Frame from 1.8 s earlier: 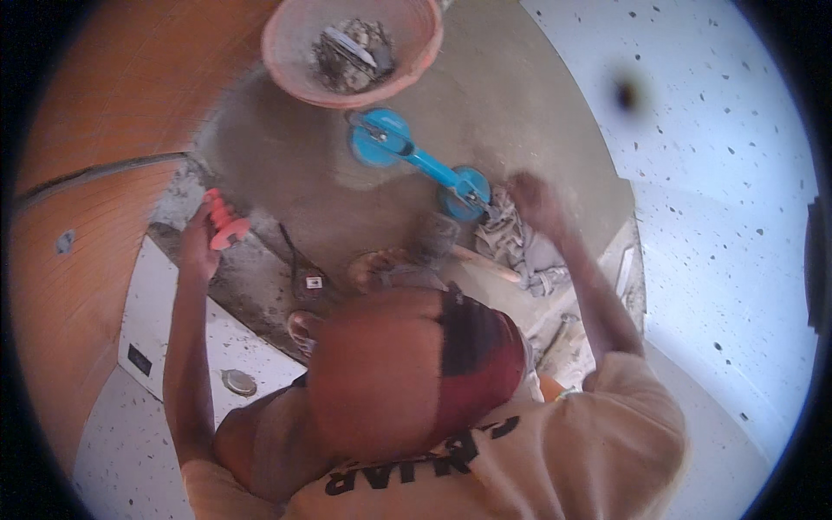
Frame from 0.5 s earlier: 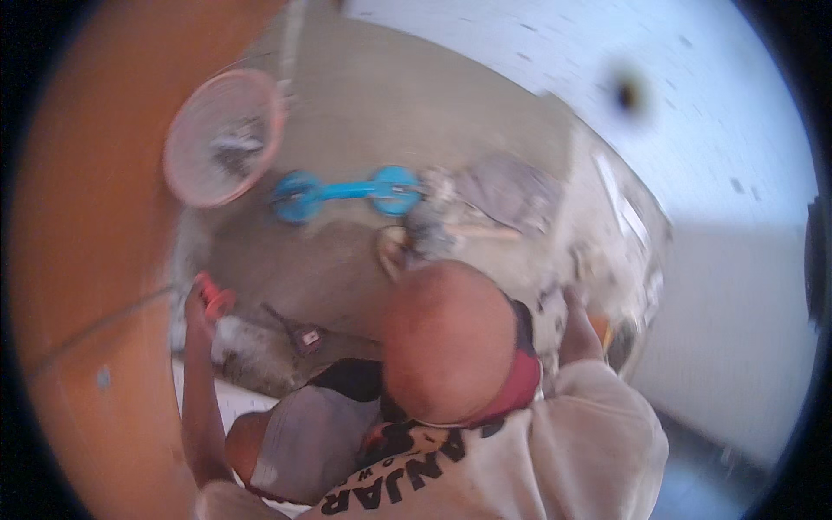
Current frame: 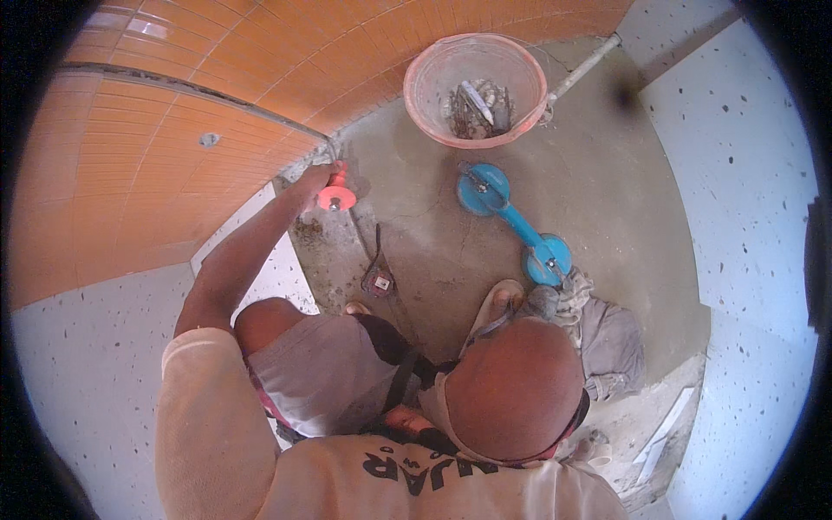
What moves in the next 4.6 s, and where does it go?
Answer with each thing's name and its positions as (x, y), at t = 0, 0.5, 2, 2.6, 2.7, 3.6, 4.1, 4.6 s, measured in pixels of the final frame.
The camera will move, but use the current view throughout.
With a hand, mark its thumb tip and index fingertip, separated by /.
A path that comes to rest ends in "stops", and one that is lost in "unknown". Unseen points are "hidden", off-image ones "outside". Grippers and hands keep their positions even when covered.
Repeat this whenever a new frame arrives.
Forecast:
chisel with red grip and hand guard: (337, 190) (341, 182) (336, 168) (339, 168) (345, 164) (351, 152) (355, 149) (360, 160)
steel hammer with wooden handle: hidden hidden (330, 201) (342, 200) (346, 193) (344, 183) (355, 175) (359, 177)
left hand: (338, 163)/(344, 170) (341, 158)/(347, 163) (326, 149)/(336, 151) (329, 148)/(342, 150) (331, 147)/(344, 148) (334, 138)/(346, 139) (339, 137)/(349, 135) (342, 150)/(352, 145)
right hand: (599, 422)/(598, 429) (622, 401)/(619, 407) (327, 215)/(332, 196) (328, 210)/(327, 191) (333, 208)/(330, 187) (331, 192)/(335, 170) (339, 178)/(348, 161) (339, 180)/(354, 167)

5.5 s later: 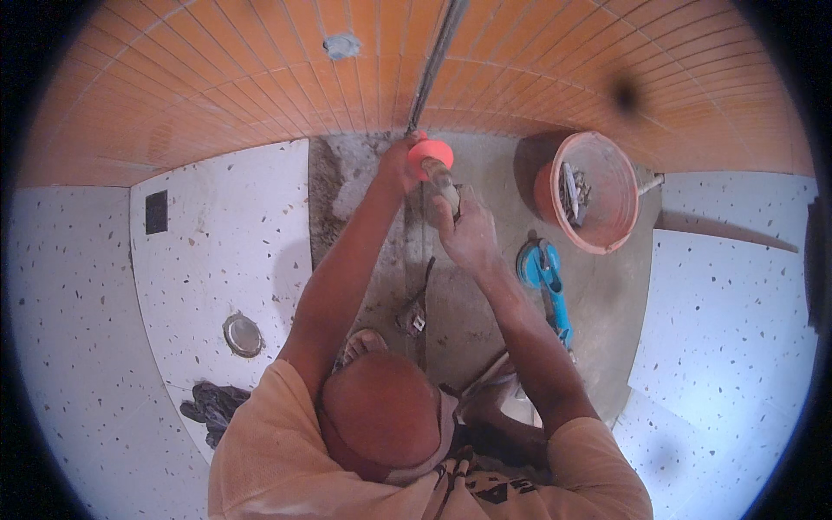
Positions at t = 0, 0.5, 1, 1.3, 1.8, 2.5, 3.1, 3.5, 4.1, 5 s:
chisel with red grip and hand guard: (426, 155) (422, 150) (418, 184) (413, 184) (411, 159) (412, 178) (425, 158) (425, 153) (421, 170) (385, 239)
steel hammer with wooden handle: (456, 212) (448, 211) (466, 227) (457, 231) (458, 222) (448, 227) (465, 222) (454, 210) (462, 218) (502, 243)
tape measure with wrist strap: (413, 320) (413, 320) (413, 320) (413, 320) (413, 320) (413, 320) (413, 320) (413, 320) (413, 320) (420, 304)
left hand: (413, 132)/(423, 133) (415, 132)/(424, 132) (418, 154)/(423, 159) (413, 155)/(418, 159) (408, 134)/(418, 138) (413, 151)/(420, 154) (423, 144)/(425, 139) (414, 132)/(424, 134) (413, 144)/(418, 148) (391, 232)/(381, 225)
right hand: (439, 202)/(454, 196) (433, 197)/(451, 190) (449, 199)/(462, 202) (438, 209)/(449, 210) (438, 208)/(451, 198) (429, 210)/(443, 201) (443, 211)/(455, 199) (437, 200)/(451, 189) (444, 203)/(463, 201) (404, 336)/(409, 301)

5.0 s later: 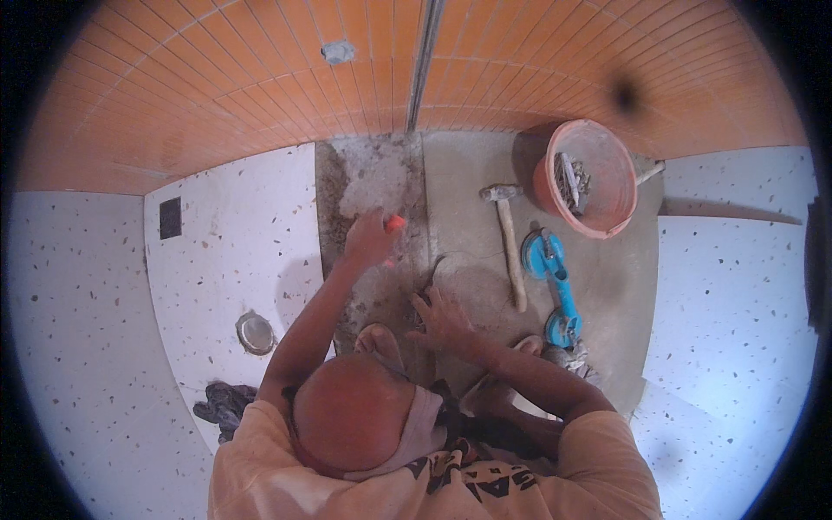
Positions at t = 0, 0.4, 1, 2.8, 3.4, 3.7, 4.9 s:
chisel with red grip and hand guard: (393, 231) (401, 238) (406, 239) (438, 314) stops
tape measure with wrist strap: (429, 295) (432, 288) (481, 244) (423, 230) (437, 218) (432, 225) (457, 146)
left hand: (399, 228)/(391, 222) (402, 234)/(390, 224) (413, 238)/(402, 226) (412, 212)/(428, 209) (427, 207)/(422, 196) (423, 219)/(420, 214) (321, 149)/(326, 149)
right hand: (414, 330)/(419, 295) (423, 303)/(431, 267) (476, 255)/(483, 222) (429, 230)/(433, 212) (419, 228)/(431, 204) (421, 244)/(433, 211) (454, 143)/(464, 137)

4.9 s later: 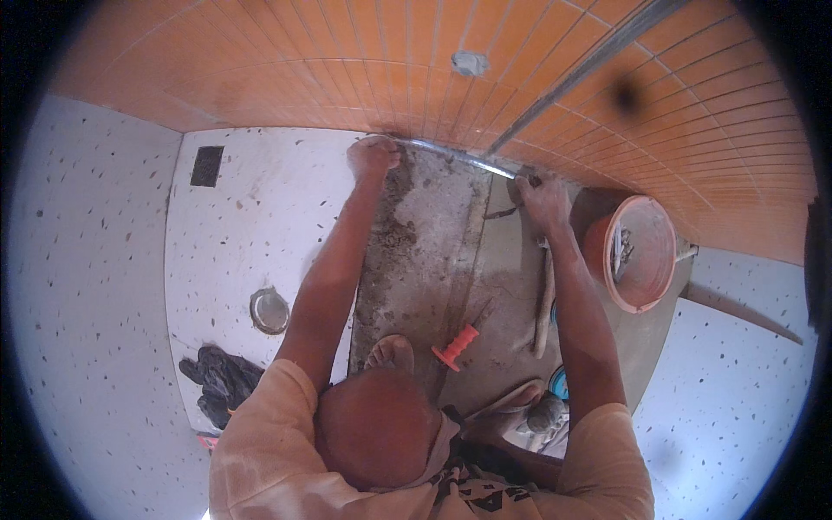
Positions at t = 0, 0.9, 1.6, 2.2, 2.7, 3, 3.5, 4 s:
tape measure with wrist strap: (528, 185) (520, 170) (521, 170) (522, 171) (521, 170) (522, 169) (523, 173) (544, 217)
left hand: (387, 142)/(392, 144) (385, 137)/(388, 138) (384, 142)/(386, 141) (381, 137)/(385, 140) (382, 138)/(385, 140) (383, 138)/(385, 141) (384, 137)/(386, 142) (397, 150)/(401, 158)
right hand: (523, 179)/(533, 175) (517, 169)/(531, 168) (514, 168)/(529, 167) (514, 168)/(528, 167) (514, 169)/(528, 167) (514, 170)/(529, 166) (514, 170)/(527, 169) (529, 216)/(535, 219)

